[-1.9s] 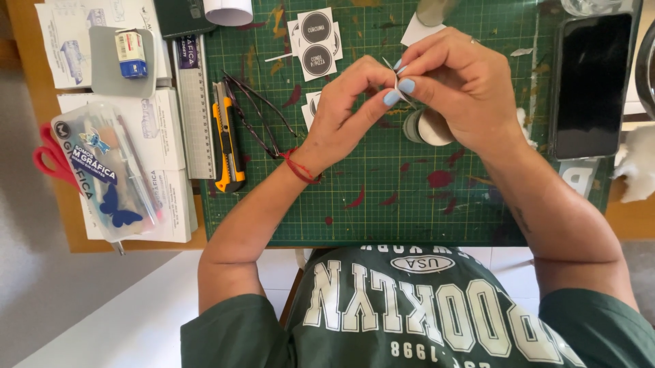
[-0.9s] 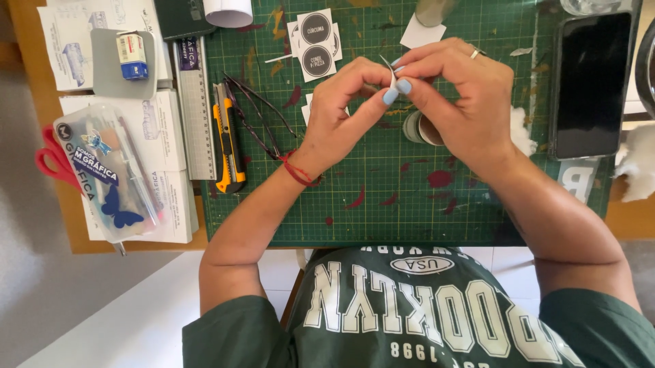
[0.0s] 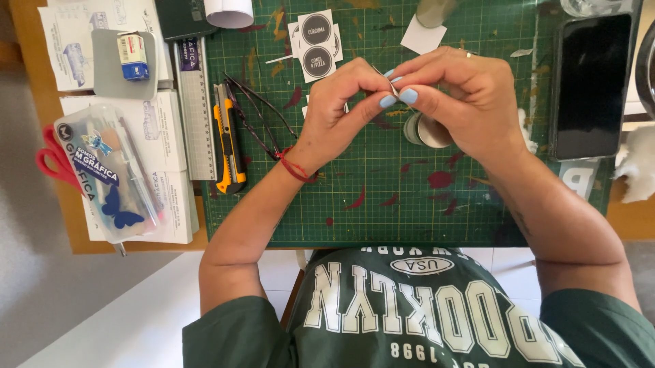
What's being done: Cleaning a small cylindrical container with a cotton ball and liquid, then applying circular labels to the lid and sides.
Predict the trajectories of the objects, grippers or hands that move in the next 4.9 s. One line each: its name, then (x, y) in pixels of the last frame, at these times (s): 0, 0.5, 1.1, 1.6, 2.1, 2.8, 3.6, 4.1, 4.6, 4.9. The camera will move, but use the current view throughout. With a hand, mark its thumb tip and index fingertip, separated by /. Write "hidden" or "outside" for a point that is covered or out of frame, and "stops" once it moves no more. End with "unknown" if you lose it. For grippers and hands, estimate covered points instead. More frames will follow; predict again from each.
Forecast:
round black label reading Polvo de Hornear: (392, 84) (391, 85) (392, 86) (393, 86) (395, 88) (394, 79) (524, 49) (478, 71) (450, 89) (453, 120)
white square label backing paper: (389, 80) (388, 81) (389, 81) (390, 81) (392, 82) (387, 72) (393, 59) stops
left hand: (387, 95)/(392, 98) (388, 96)/(393, 99) (388, 98)/(392, 99) (390, 100)/(394, 103) (394, 103)/(396, 102) (392, 86)/(397, 89) (369, 67)/(369, 76) (436, 96)/(455, 95) (424, 87)/(421, 109) (435, 110)/(427, 127)
right hand: (402, 90)/(399, 85) (403, 92)/(400, 87) (403, 91)/(400, 90) (403, 96)/(403, 90) (400, 92)/(404, 88) (405, 87)/(400, 77) (561, 7)/outside (492, 91)/(501, 87) (497, 120)/(511, 72) (479, 119)/(482, 124)

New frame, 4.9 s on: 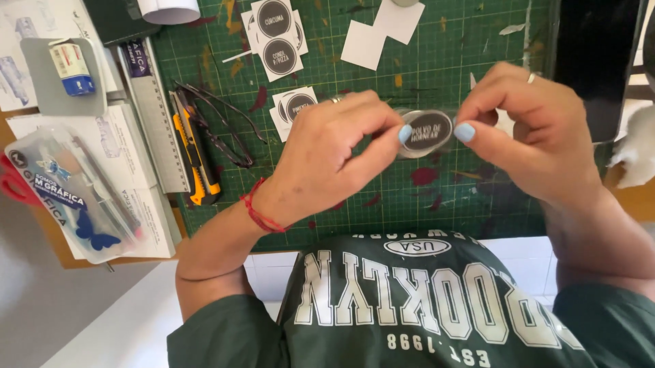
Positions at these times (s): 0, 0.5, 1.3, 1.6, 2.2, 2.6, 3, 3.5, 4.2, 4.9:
round black label reading Polvo de Hornear: (426, 131) (422, 145) (419, 139) stops
left hand: (401, 129)/(395, 144) (404, 132)/(377, 148) (401, 125)/(378, 141) (401, 126)/(378, 141) (401, 125)/(377, 143) (400, 124)/(377, 144) (402, 123)/(375, 144) (406, 128)/(379, 142) (405, 127)/(374, 141) (409, 164)/(409, 90)
right hand: (458, 123)/(461, 129) (448, 129)/(455, 144) (448, 123)/(453, 135) (449, 121)/(454, 132) (449, 122)/(455, 133) (449, 123)/(454, 132) (448, 124)/(454, 132) (444, 127)/(459, 132) (444, 128)/(460, 131) (429, 173)/(433, 121)

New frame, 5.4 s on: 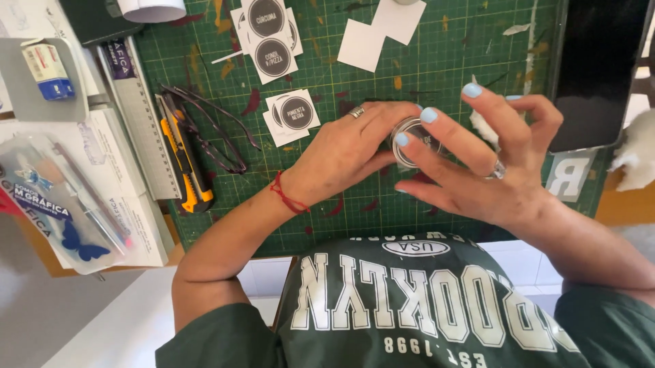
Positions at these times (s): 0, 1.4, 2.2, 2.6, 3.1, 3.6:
right hand: (394, 186)/(409, 137) (425, 207)/(422, 122) (421, 206)/(420, 124) (433, 225)/(441, 151) (442, 219)/(435, 159) (407, 214)/(406, 140)

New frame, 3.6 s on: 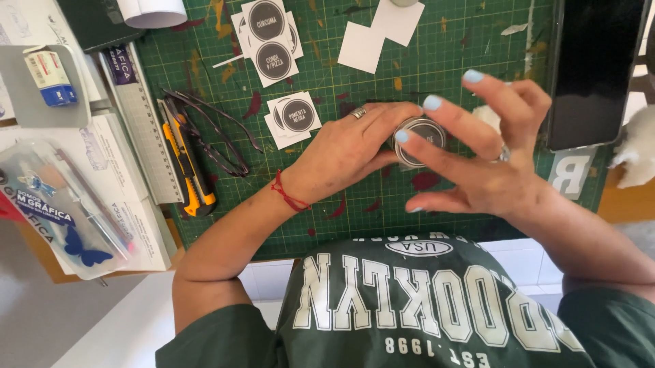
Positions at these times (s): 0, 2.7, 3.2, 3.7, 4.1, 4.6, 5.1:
glass shaker jar of beige powder: (403, 2) (403, 2) (430, 6) (445, 9) (431, 75) (409, 115) (393, 134)
round silver jar lid: hidden outside outside (452, 4) (459, 23) (432, 82) (424, 126)
left hand: (406, 155)/(419, 114) (398, 146)/(407, 104) (396, 141)/(408, 106) (390, 134)/(402, 100) (368, 110)/(384, 100) (400, 154)/(399, 94) (410, 157)/(401, 105)

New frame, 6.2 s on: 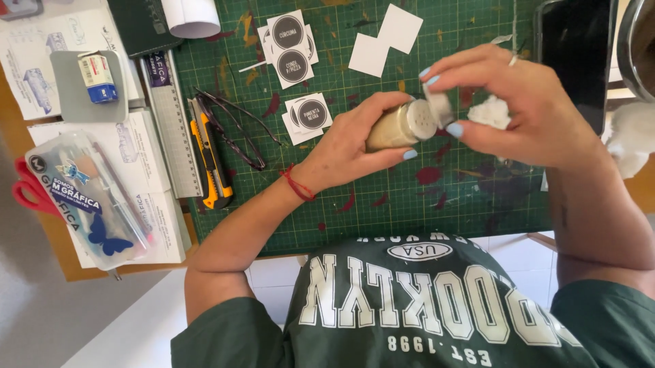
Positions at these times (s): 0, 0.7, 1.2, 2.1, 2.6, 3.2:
glass shaker jar of beige powder: (400, 127) (455, 312) (463, 321) (405, 166) (408, 186) (417, 153)
round silver jar lid: (440, 106) (520, 127) (549, 161) (441, 142) (445, 184) (441, 152)
left hand: (410, 153)/(411, 105) (444, 284)/(466, 276) (444, 303)/(470, 276) (423, 170)/(438, 155) (423, 204)/(435, 184) (431, 179)/(429, 130)
right hand: (456, 120)/(437, 89) (555, 150)/(536, 91) (579, 191)/(558, 116) (462, 159)/(433, 119) (441, 220)/(439, 165) (417, 177)/(432, 126)

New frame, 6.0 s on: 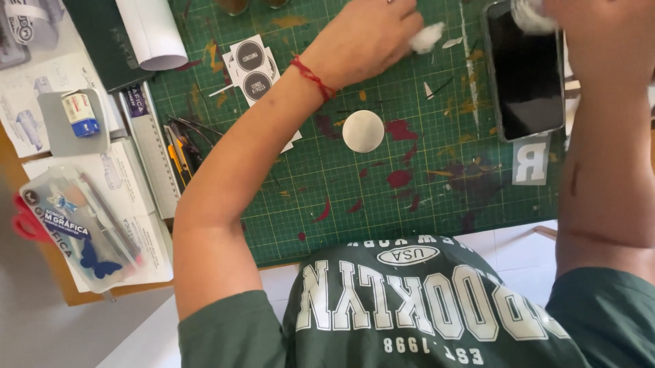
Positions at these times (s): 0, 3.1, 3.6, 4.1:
white cotton ball: (426, 38) (335, 53) (335, 62) (379, 87)
left hand: (403, 41)/(404, 29) (330, 60)/(335, 33) (328, 67)/(333, 50) (385, 155)/(357, 78)

